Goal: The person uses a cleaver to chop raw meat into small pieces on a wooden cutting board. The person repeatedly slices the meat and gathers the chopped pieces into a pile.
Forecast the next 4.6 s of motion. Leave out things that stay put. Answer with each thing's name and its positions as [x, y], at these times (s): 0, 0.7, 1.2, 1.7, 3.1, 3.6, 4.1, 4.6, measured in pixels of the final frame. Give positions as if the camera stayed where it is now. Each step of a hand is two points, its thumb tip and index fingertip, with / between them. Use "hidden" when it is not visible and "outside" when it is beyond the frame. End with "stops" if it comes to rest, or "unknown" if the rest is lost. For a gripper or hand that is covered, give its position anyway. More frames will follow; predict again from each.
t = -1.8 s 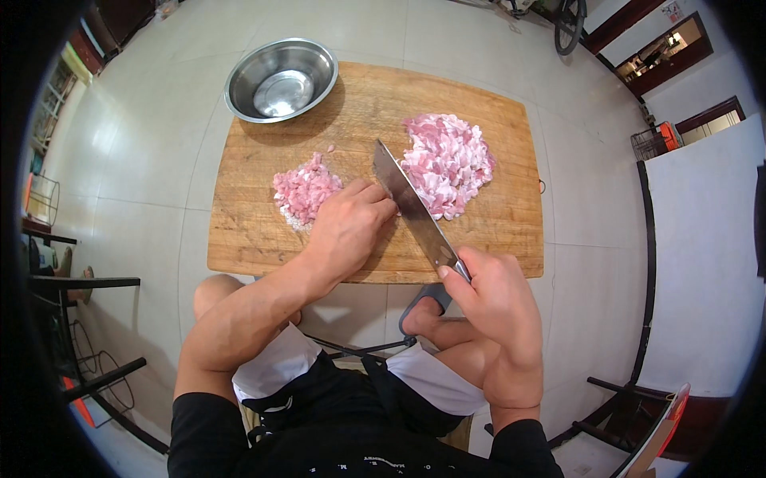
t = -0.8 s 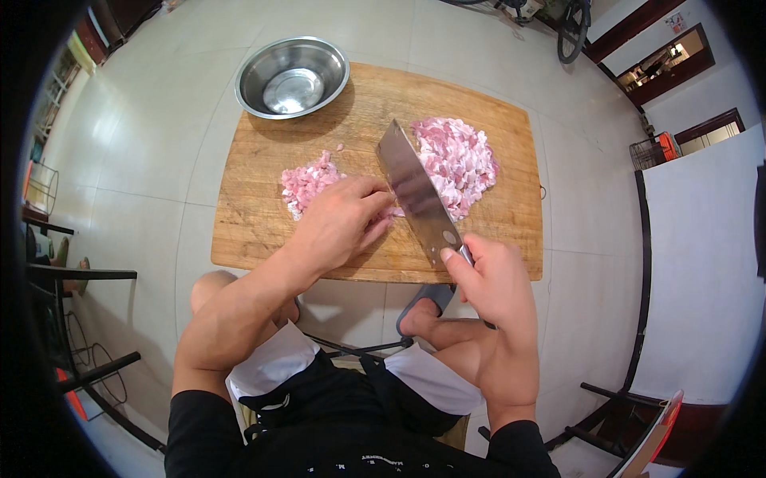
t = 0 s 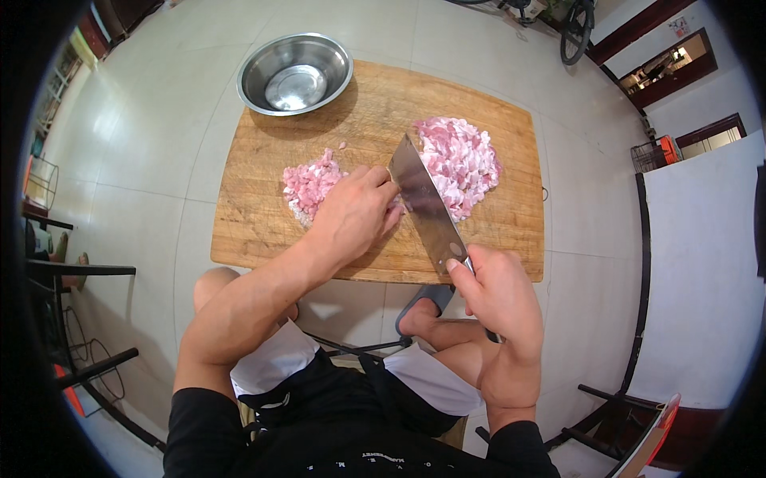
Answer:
steel cleaver: [427, 208] [426, 164] [418, 208] [400, 170] [410, 143] [412, 195] [415, 208] [412, 201]
left hand: [395, 211]/[392, 196] [392, 229]/[394, 205] [388, 227]/[390, 214] [391, 227]/[389, 217] [388, 226]/[390, 207] [391, 224]/[390, 216] stops
right hand: [450, 260]/[467, 274] [433, 221]/[443, 242] [436, 257]/[453, 274] [415, 225]/[427, 236] [419, 192]/[427, 211] [432, 247]/[451, 263] [439, 262]/[456, 276] [428, 254]/[443, 269]

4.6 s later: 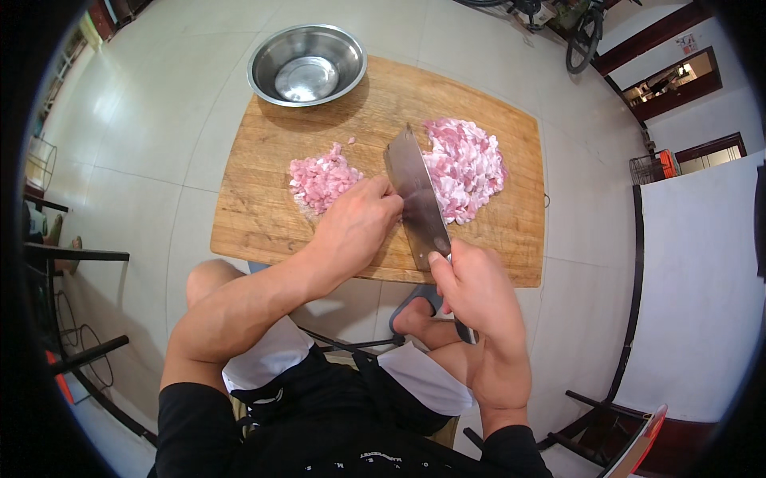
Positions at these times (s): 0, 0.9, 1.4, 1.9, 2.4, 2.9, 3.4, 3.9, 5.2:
steel cleaver: [418, 201] [418, 195] [411, 199] [417, 147] [418, 183] [417, 185] [411, 188] [413, 156] [405, 185]
left hand: [395, 219]/[391, 213] [391, 222]/[390, 210] [390, 219]/[388, 212] [389, 225]/[387, 214] [374, 226]/[387, 206] [384, 233]/[397, 215] [385, 235]/[393, 220] [386, 231]/[396, 216] [387, 214]/[384, 204]
right hand: [432, 254]/[445, 270] [436, 247]/[448, 265] [427, 253]/[437, 273] [422, 195]/[425, 216] [435, 238]/[448, 252] [434, 242]/[448, 256] [429, 243]/[439, 254] [425, 202]/[432, 220] [422, 240]/[434, 255]

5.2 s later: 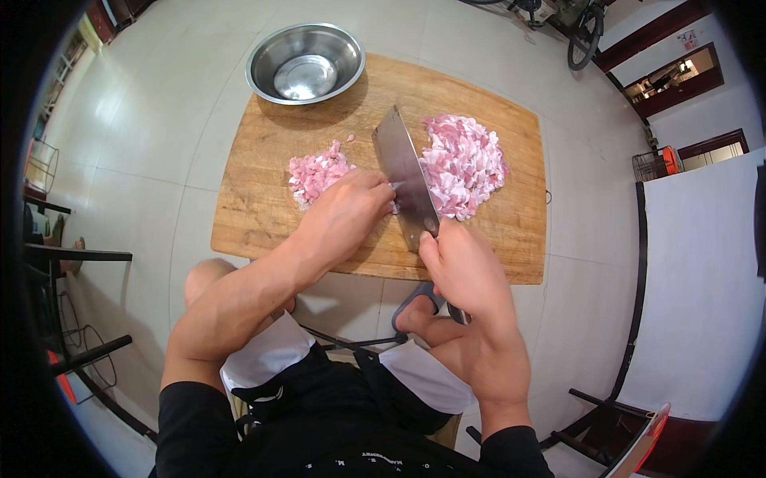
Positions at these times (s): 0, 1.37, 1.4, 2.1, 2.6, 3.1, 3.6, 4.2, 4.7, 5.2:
steel cleaver: [406, 182] [419, 204] [418, 204] [413, 171] [404, 176] [400, 160] [403, 159] [420, 196] [409, 196] [418, 155]
left hand: [387, 211]/[385, 201] [383, 215]/[387, 203] [383, 215]/[387, 203] [383, 215]/[387, 200] [382, 218]/[387, 206] [380, 215]/[383, 204] [387, 217]/[393, 198] [376, 223]/[389, 208] [386, 222]/[388, 212] [380, 227]/[391, 212]
right hand: [423, 237]/[435, 252] [439, 254]/[451, 270] [438, 254]/[450, 270] [429, 218]/[437, 235] [419, 225]/[430, 236] [417, 215]/[427, 228] [423, 206]/[433, 220] [442, 248]/[454, 267] [426, 249]/[438, 265] [434, 196]/[435, 216]

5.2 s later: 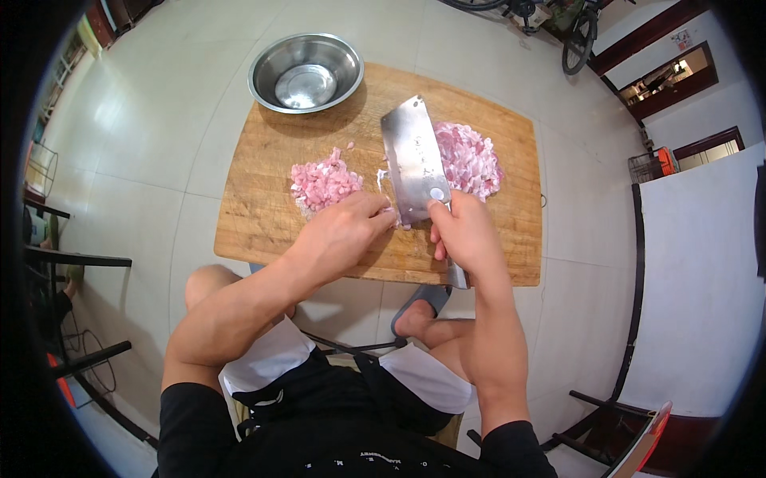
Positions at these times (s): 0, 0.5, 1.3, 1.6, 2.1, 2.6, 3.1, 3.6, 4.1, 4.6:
steel cleaver: [415, 163] [416, 201] [396, 163] [430, 169] [413, 198] [404, 207] [392, 168] [425, 160] [406, 210] [404, 207]
left hand: [379, 232]/[390, 218] [384, 223]/[385, 205] [384, 217]/[382, 208] [380, 224]/[384, 208] [374, 219]/[377, 209] [376, 217]/[377, 210] [378, 223]/[376, 218] [376, 228]/[385, 214] [384, 231]/[383, 214] [383, 226]/[379, 217]
right hand: [431, 202]/[432, 222] [440, 253]/[453, 266] [416, 214]/[426, 227] [441, 207]/[441, 226] [438, 252]/[451, 267] [428, 259]/[442, 275] [412, 217]/[423, 230] [440, 202]/[439, 224] [433, 263]/[446, 276] [426, 256]/[437, 271]

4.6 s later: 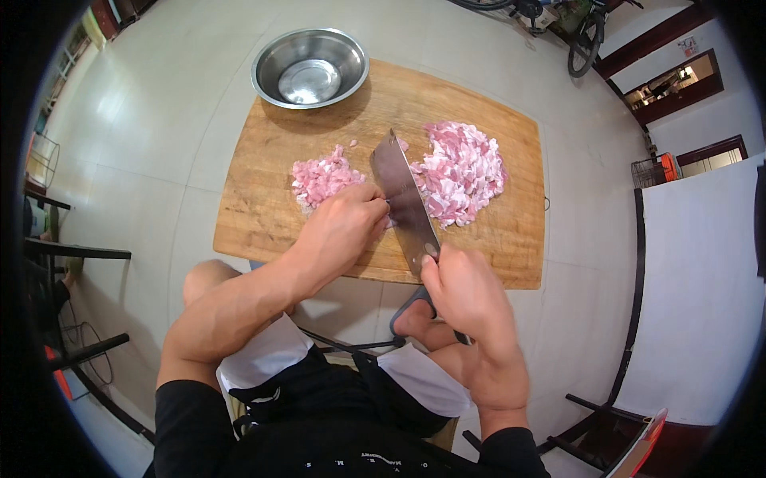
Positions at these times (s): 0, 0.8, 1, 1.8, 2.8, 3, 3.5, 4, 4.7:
steel cleaver: [406, 206] [428, 170] [413, 199] [395, 176] [411, 208] [408, 211] [405, 213] [391, 172] [413, 189]
left hand: [383, 224]/[380, 215] [386, 221]/[390, 200] [380, 222]/[381, 207] [382, 219]/[381, 211] [385, 233]/[382, 223] [382, 232]/[379, 223] [381, 234]/[380, 225] [380, 237]/[380, 230] [385, 219]/[380, 212]
right hand: [427, 256]/[437, 272] [441, 220]/[445, 241] [437, 252]/[448, 266] [413, 228]/[425, 244] [436, 264]/[447, 277] [434, 266]/[446, 281] [427, 266]/[438, 283] [411, 224]/[421, 235] [434, 241]/[445, 257]

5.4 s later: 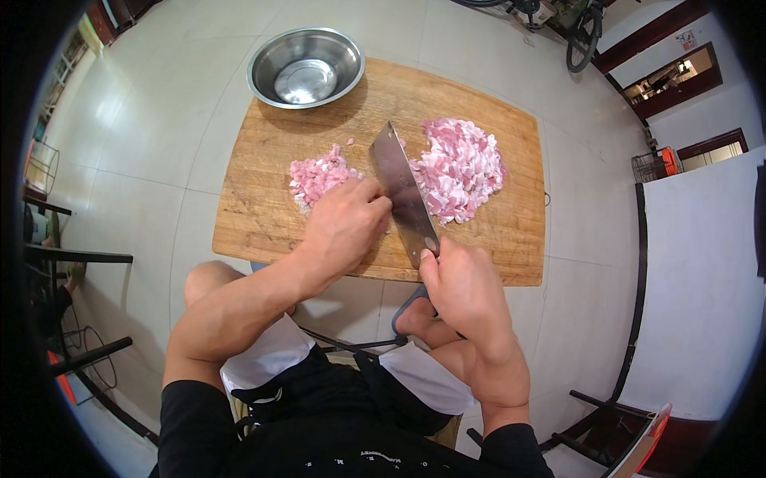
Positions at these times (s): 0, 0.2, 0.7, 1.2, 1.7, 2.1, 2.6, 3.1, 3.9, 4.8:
steel cleaver: [406, 197] [402, 195] [385, 151] [404, 178] [415, 188] [409, 194] [397, 160] [417, 159] [403, 206] [388, 163]
small handful of raw meat: hidden hidden hidden [388, 205] [387, 193] [391, 213] [381, 211] [368, 210] [380, 209] hidden
left hand: [384, 217]/[379, 216] [386, 216]/[382, 213] [387, 217]/[385, 211] [381, 196]/[377, 191] [381, 197]/[378, 192] [383, 199]/[382, 194] [384, 211]/[384, 205] [367, 217]/[373, 194] [376, 211]/[370, 206] [375, 218]/[370, 213]
right hand: [427, 250]/[439, 267] [426, 253]/[437, 270] [410, 214]/[418, 221] [420, 228]/[429, 245] [433, 236]/[442, 254] [431, 244]/[441, 260] [418, 208]/[426, 224] [434, 215]/[443, 236] [427, 256]/[439, 275] [407, 205]/[419, 218]

